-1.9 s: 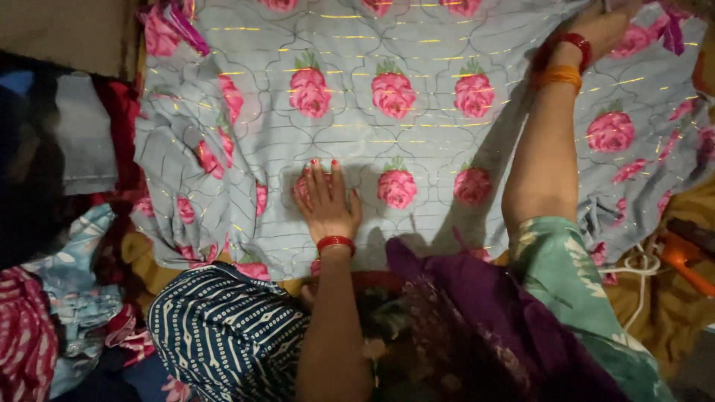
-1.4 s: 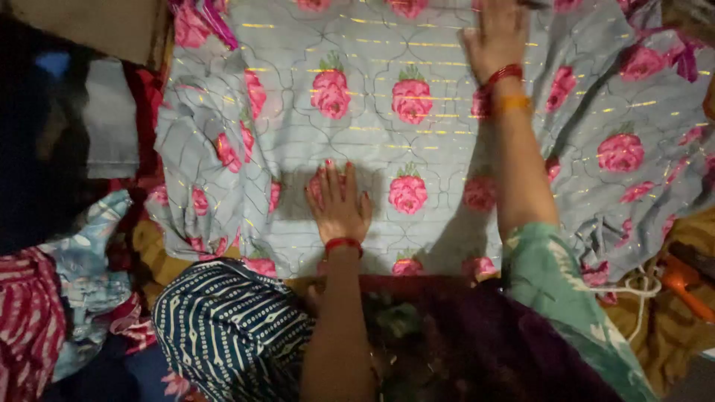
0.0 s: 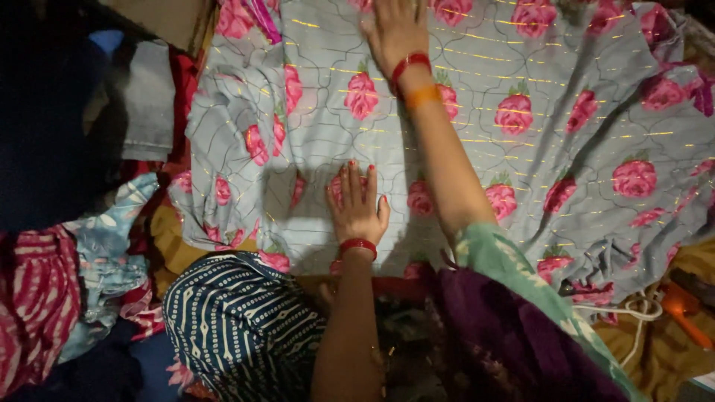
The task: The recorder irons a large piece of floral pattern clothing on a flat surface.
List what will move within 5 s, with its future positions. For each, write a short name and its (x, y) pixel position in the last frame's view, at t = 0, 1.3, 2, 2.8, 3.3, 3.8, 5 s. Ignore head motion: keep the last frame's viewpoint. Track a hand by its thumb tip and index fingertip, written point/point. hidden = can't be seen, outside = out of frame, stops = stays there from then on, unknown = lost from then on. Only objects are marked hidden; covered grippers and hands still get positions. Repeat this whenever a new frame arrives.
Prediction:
left hand: (384, 198)/(371, 166) (385, 215)/(376, 181) (387, 246)/(368, 205) (382, 238)/(377, 217) unknown

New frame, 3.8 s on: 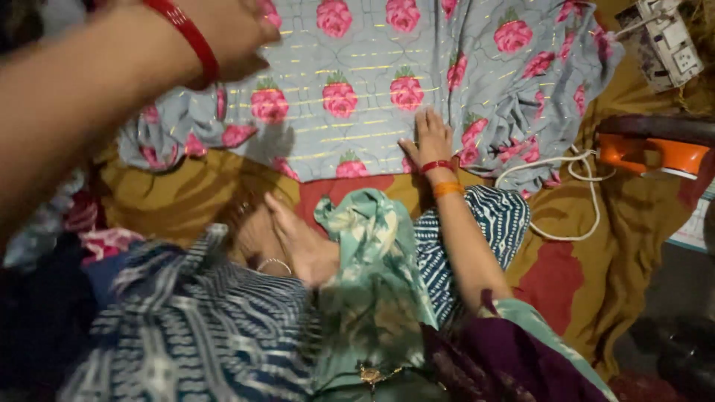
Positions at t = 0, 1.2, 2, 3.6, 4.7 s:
left hand: (271, 81)/(276, 49) (293, 143)/(294, 106) (309, 141)/(298, 100) (251, 151)/(246, 152) (308, 176)/(299, 130)
right hand: (400, 139)/(420, 108) (365, 140)/(382, 110) (347, 137)/(362, 104) (339, 123)/(356, 102) (379, 146)/(403, 118)

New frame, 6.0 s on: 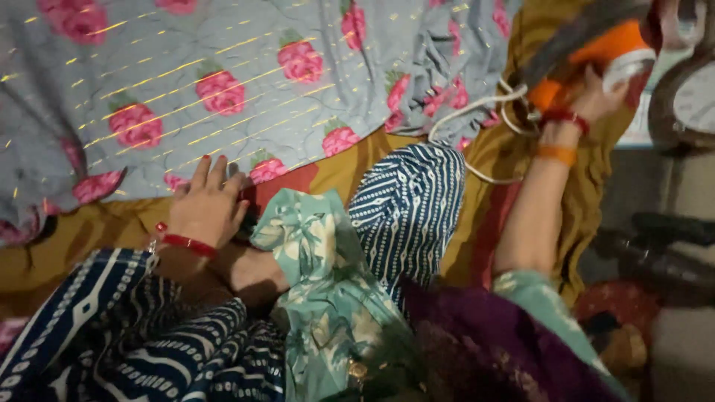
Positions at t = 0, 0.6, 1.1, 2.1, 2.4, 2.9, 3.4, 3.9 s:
orange and white electric iron: (587, 61) (281, 125) (257, 70) (185, 169) (147, 187) (117, 108) (128, 223) (39, 156)
left hand: (245, 202)/(241, 173) (188, 205)/(156, 162) (183, 201)/(166, 194) (137, 153)/(137, 139) (181, 163)/(120, 135) (185, 205)/(96, 182) (156, 169)/(126, 149) (138, 188)/(76, 172)
right hand: (604, 60)/(631, 56) (328, 72)/(334, 78) (284, 9)/(306, 8) (220, 121)/(249, 101) (213, 146)/(233, 123) (160, 49)/(195, 35) (195, 174)/(224, 153) (105, 91)/(140, 72)

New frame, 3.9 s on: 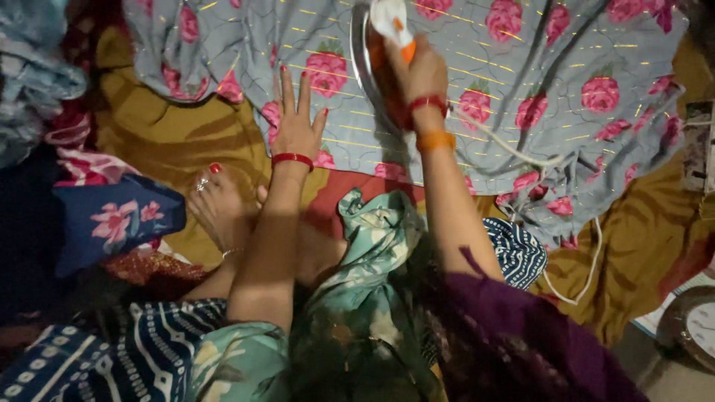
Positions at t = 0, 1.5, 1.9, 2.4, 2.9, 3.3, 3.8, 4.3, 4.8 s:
orange and white electric iron: (385, 61) (344, 130) (337, 103) (327, 105) (327, 135) (323, 91) (359, 140) (375, 99) (406, 125)
left hand: (323, 111)/(302, 70) (278, 121)/(278, 83) (274, 124)/(275, 78) (272, 120)/(266, 80) (277, 121)/(283, 95) (285, 124)/(285, 97) (306, 131)/(294, 92) (304, 134)/(295, 95) (306, 129)/(299, 90)
right hand: (388, 41)/(409, 46) (337, 125)/(358, 115) (331, 76)/(338, 85) (320, 70)/(323, 67) (321, 115)/(330, 105) (316, 52)/(327, 46) (356, 128)/(367, 122) (377, 69)/(389, 75) (417, 103)/(423, 108)

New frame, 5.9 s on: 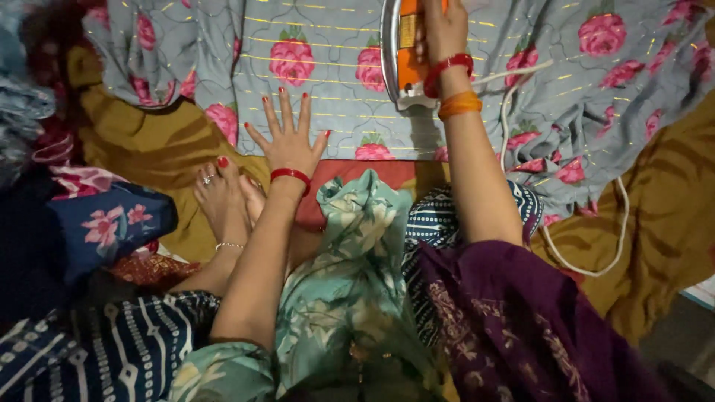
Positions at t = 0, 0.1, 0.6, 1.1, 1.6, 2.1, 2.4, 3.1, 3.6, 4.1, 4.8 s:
orange and white electric iron: (413, 39) (413, 39) (395, 41) outside (409, 5) outside outside outside (459, 30) outside (481, 28)
grey garment with pink roses: (400, 31) (400, 31) (400, 31) (400, 31) (400, 31) (400, 31) (400, 31) (406, 12) (416, 3) (427, 1) (445, 2)
left hand: (327, 132)/(305, 92) (330, 124)/(308, 85) (413, 32)/(389, 2) outside outside outside outside outside (475, 31)/outside outside (500, 31)/outside
right hand: outside/(425, 17) outside/(428, 15) (407, 47)/(399, 41) (474, 41)/(480, 14) (482, 33)/(498, 19) (487, 33)/(504, 18) (499, 22)/(503, 15) (508, 25)/(513, 13) (510, 21)/(518, 16) (511, 20)/(515, 16) (500, 34)/(534, 5)

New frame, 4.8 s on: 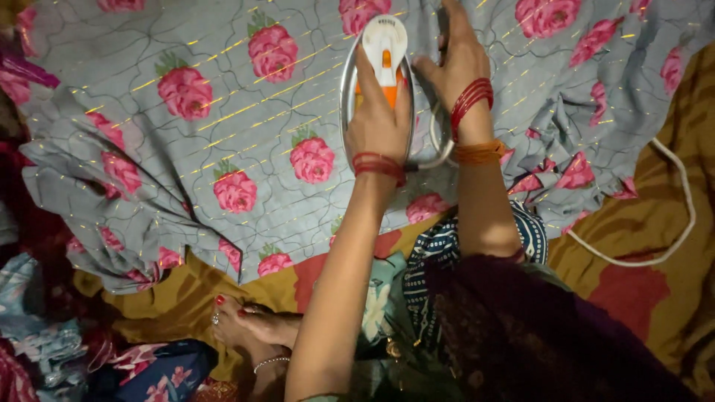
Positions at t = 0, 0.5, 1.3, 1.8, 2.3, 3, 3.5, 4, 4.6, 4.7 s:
orange and white electric iron: (378, 95) (370, 112) (363, 120) (357, 143) (352, 165) (341, 149) (337, 208) (327, 155) (312, 155) (303, 136)
grey garment with pink roses: (318, 98) (313, 89) (310, 98) (310, 109) (307, 98) (308, 100) (306, 103) (293, 107) stops
left hand: (403, 84)/(353, 46) (392, 101)/(345, 63) (387, 107)/(338, 72) (378, 135)/(329, 102) (371, 157)/(324, 125) (365, 136)/(312, 108) (357, 202)/(312, 176) (313, 150)/(288, 132) (280, 215)/(245, 192) (283, 215)/(247, 192)
right hand: (422, 59)/(445, 4) (427, 56)/(441, 48) (424, 60)/(437, 54) (419, 65)/(433, 58) (420, 92)/(440, 85) (409, 102)/(427, 93) (411, 106)/(431, 104) (376, 67)/(393, 71) (297, 146)/(308, 137) (288, 124)/(303, 106)

